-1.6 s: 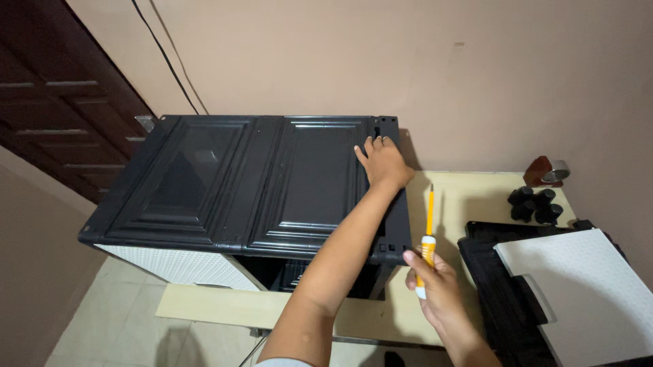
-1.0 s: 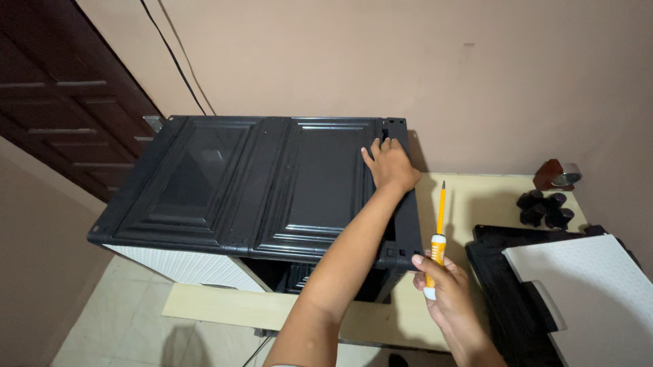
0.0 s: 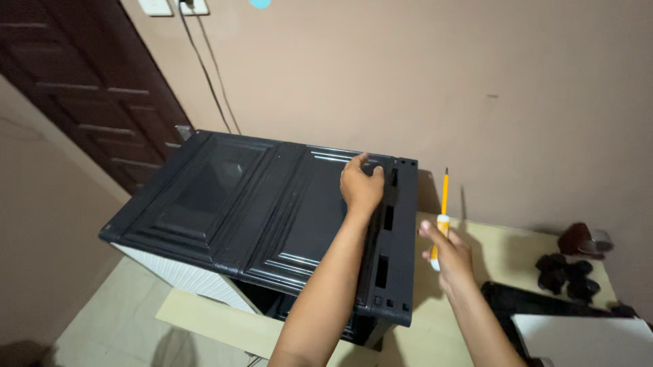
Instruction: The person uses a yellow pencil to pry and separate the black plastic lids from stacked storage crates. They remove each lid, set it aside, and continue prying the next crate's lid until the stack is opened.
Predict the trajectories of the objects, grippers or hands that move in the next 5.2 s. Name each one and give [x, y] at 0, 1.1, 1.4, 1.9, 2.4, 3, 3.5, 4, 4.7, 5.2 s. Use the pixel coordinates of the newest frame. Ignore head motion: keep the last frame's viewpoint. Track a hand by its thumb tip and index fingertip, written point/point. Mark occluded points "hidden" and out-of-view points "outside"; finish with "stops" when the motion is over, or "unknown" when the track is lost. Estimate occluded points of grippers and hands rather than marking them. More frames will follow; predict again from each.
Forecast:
black plastic storage cabinet: [276, 232] [277, 233] [279, 228] [281, 215] [300, 225] [296, 229] [263, 252] stops
yellow and white screwdriver: [443, 219] [421, 169] [426, 168] [448, 153] [466, 185] [472, 273] [451, 343] [441, 351] outside outside
left hand: [380, 167]/[365, 155] [253, 253]/[259, 253] [247, 243]/[256, 234] [254, 268]/[262, 256] [276, 293]/[286, 294] [284, 302]/[259, 302] [309, 311]/[236, 285] [307, 325]/[241, 302] [460, 323]/[429, 307] [459, 309]/[433, 303]
right hand: [426, 226]/[425, 227] [401, 180]/[411, 180] [406, 180]/[415, 178] [419, 170]/[431, 164] [438, 203]/[453, 201] [430, 286]/[459, 290] [413, 339]/[436, 346] [415, 343]/[430, 352] outside outside

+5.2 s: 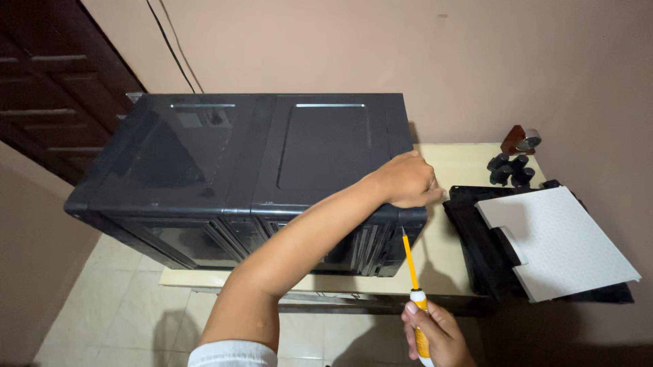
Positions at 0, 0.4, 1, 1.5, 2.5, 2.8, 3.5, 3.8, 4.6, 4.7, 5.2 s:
black plastic storage cabinet: [260, 187] [260, 187] [260, 187] [260, 187] [260, 187] [260, 187] [260, 187] [260, 187] [260, 187] [260, 187] [276, 191]
yellow and white screwdriver: [417, 295] [408, 300] [421, 287] [500, 270] [401, 118] [397, 113] [491, 139] [473, 150] [414, 119] stops
left hand: [443, 194]/[420, 199] [444, 194]/[421, 200] [446, 192]/[422, 200] [445, 192]/[424, 200] [447, 191]/[428, 196] [454, 187]/[432, 189] [449, 191]/[424, 197] [443, 195]/[421, 202] [347, 112]/[333, 99] [293, 104]/[273, 93] [191, 111]/[158, 103]
right hand: [413, 306]/[407, 319] [404, 310]/[397, 325] [416, 302]/[419, 308] [510, 289]/[496, 282] [412, 126]/[408, 118] [407, 116]/[398, 116] [501, 162]/[487, 152] [475, 168]/[462, 160] [397, 128]/[401, 130] [394, 130]/[400, 129] [399, 133]/[407, 131]

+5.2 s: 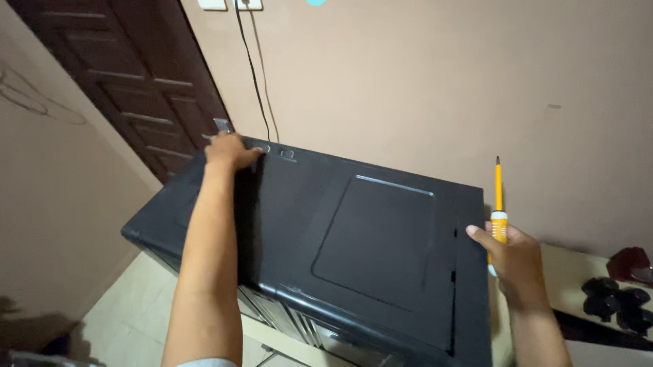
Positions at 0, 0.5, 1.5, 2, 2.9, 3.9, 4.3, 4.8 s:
black plastic storage cabinet: [316, 260] [333, 249] [309, 234] [302, 248] [320, 261] [300, 261] stops
yellow and white screwdriver: [499, 216] [526, 218] [534, 244] [523, 317] outside outside outside outside
left hand: [261, 152]/[235, 138] [239, 141]/[222, 148] [162, 145]/[166, 167] [144, 185]/[153, 206] [164, 248]/[160, 256] [509, 337]/[484, 320] [505, 333]/[483, 319] [497, 326]/[480, 315]
right hand: [474, 231]/[484, 229] [501, 234]/[515, 235] [500, 254]/[523, 255] [490, 318]/[514, 318] outside outside outside outside

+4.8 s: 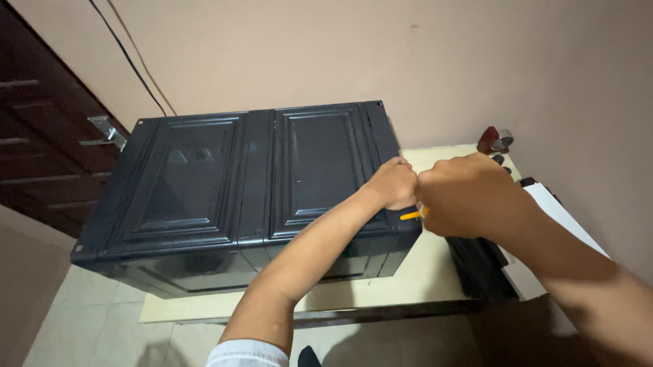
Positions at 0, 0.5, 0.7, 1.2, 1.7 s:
yellow and white screwdriver: [422, 213] [449, 207] [456, 208] [475, 206] [415, 133]
right hand: [445, 208]/[449, 208] [455, 205]/[459, 206] [461, 208]/[465, 209] [492, 219]/[495, 205] [420, 142]/[428, 131]

